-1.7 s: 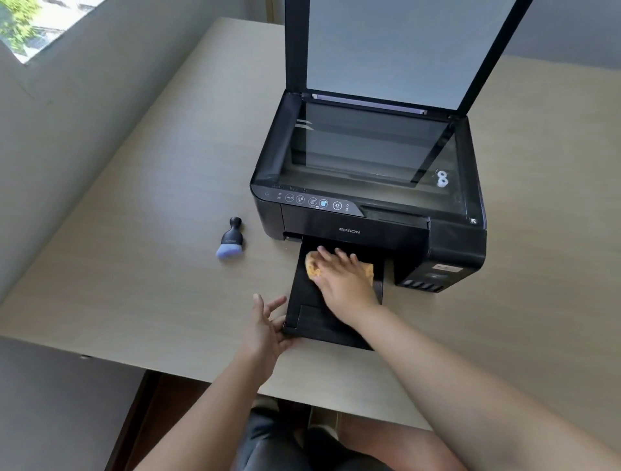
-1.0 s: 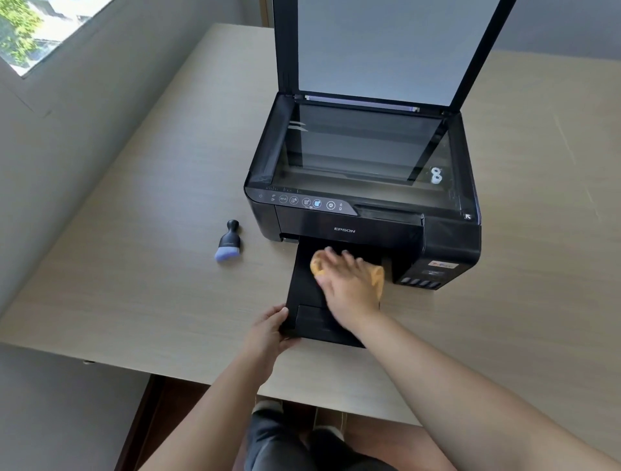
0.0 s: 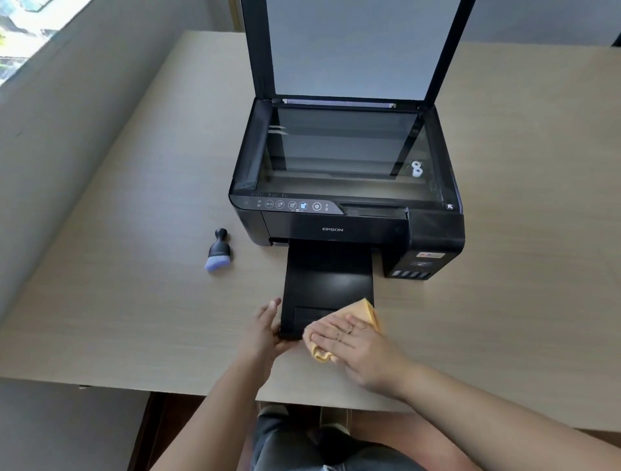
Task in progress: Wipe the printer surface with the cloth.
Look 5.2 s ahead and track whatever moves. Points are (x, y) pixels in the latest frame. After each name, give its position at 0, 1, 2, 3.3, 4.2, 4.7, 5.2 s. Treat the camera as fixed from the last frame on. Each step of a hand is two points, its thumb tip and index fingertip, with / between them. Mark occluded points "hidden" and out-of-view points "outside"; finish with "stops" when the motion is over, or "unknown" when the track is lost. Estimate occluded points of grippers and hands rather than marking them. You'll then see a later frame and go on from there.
orange cloth: (344, 324) (348, 246) (310, 247) (323, 255) (352, 247) (346, 311) (331, 261)
left hand: (276, 303)/(287, 301) (282, 312)/(289, 304) stops
right hand: (336, 354)/(316, 332) (332, 262)/(337, 252) (303, 254)/(297, 238) (291, 247)/(301, 248) (350, 265)/(347, 245) (332, 340)/(319, 319) (307, 273)/(302, 256)

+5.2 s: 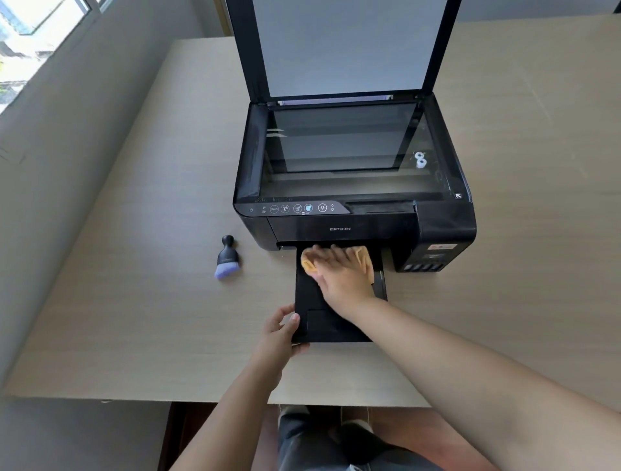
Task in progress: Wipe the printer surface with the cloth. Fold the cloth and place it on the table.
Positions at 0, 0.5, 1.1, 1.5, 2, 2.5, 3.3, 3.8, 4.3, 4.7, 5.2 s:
orange cloth: (340, 260) (357, 282) (357, 326) (380, 281) (418, 372) (400, 310) (304, 285) (251, 298) (192, 285) (179, 270) (198, 254)
left hand: (296, 316)/(304, 309) (281, 309)/(301, 308) (292, 310)/(296, 303) (297, 320)/(301, 311) (296, 318)/(300, 309) (393, 315)/(398, 298) (323, 301)/(301, 292) (191, 290)/(212, 280) (142, 273)/(152, 272) (140, 250)/(137, 237) (175, 245)/(184, 230)
right hand: (317, 274)/(310, 257) (351, 290)/(341, 280) (356, 355)/(330, 342) (373, 294)/(361, 270) (429, 371)/(411, 350) (443, 279)/(409, 282) (308, 260)/(287, 262) (256, 241)/(252, 259) (200, 265)/(201, 262) (189, 247)/(194, 242) (194, 245)/(195, 234)

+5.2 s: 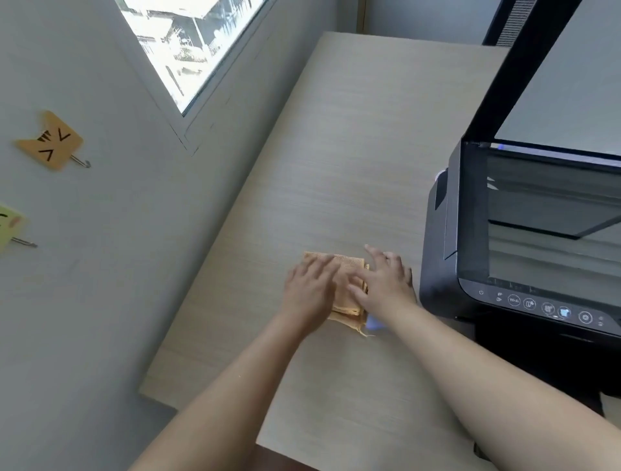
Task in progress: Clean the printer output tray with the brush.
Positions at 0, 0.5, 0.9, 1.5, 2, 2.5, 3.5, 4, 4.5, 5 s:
black brush with blue bristles: (374, 319) (377, 306) (406, 333) outside outside outside (538, 459) outside outside outside
black output tray stopper flap: hidden hidden hidden (535, 444) (542, 445) outside outside stops
left hand: (334, 282)/(336, 262) (339, 312)/(323, 274) (371, 339)/(374, 311) outside/(544, 445) outside/(555, 433) outside/(532, 454) (475, 451)/(473, 425) (474, 450)/(476, 427) (471, 448)/(471, 425) (470, 449)/(471, 425)
right hand: (349, 285)/(348, 270) (370, 306)/(374, 280) (397, 345)/(395, 309) outside outside outside (538, 453)/(529, 441) outside/(521, 467) outside outside

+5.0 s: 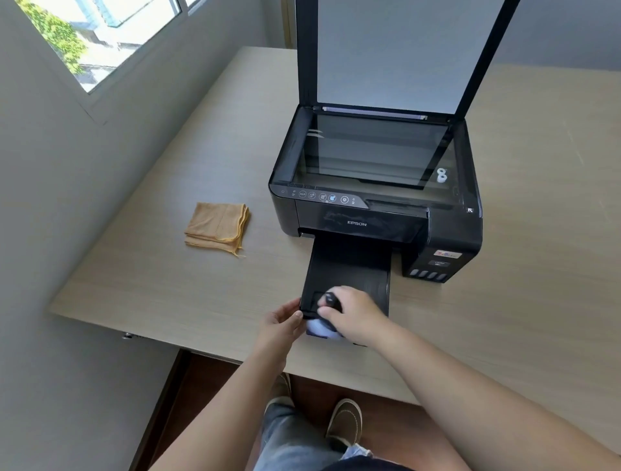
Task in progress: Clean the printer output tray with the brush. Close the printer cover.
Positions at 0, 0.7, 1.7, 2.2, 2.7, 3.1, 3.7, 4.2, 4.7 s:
black brush with blue bristles: (326, 317) (342, 297) (390, 312) (278, 260) (263, 251) (253, 242) stops
left hand: (300, 316)/(304, 303) (301, 316)/(305, 302) (304, 315)/(304, 303) (253, 274)/(256, 267) (227, 239)/(231, 225) (223, 238)/(229, 220) (282, 56)/(281, 39) outside outside
right hand: (324, 307)/(325, 308) (342, 289)/(339, 289) (385, 296)/(383, 301) (269, 246)/(270, 235) (253, 231)/(249, 225) (245, 237)/(235, 231) (423, 64)/(424, 79) outside outside

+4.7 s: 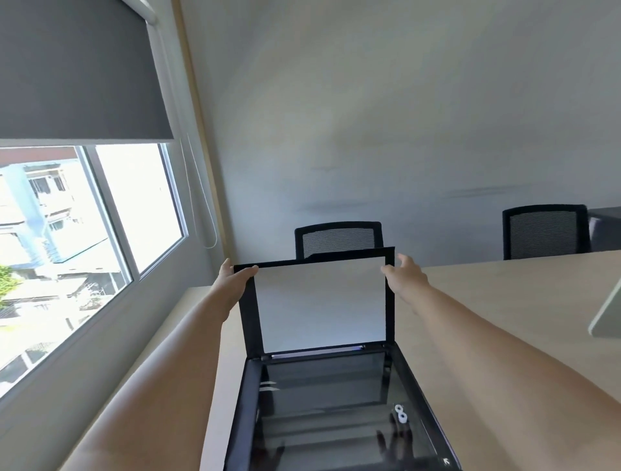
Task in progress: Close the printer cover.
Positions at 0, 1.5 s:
printer scanner cover: (319, 303) (331, 402)
left hand: (256, 266)/(233, 260) (225, 467)/(227, 470)
right hand: (387, 266)/(400, 256) (446, 446)/(447, 423)

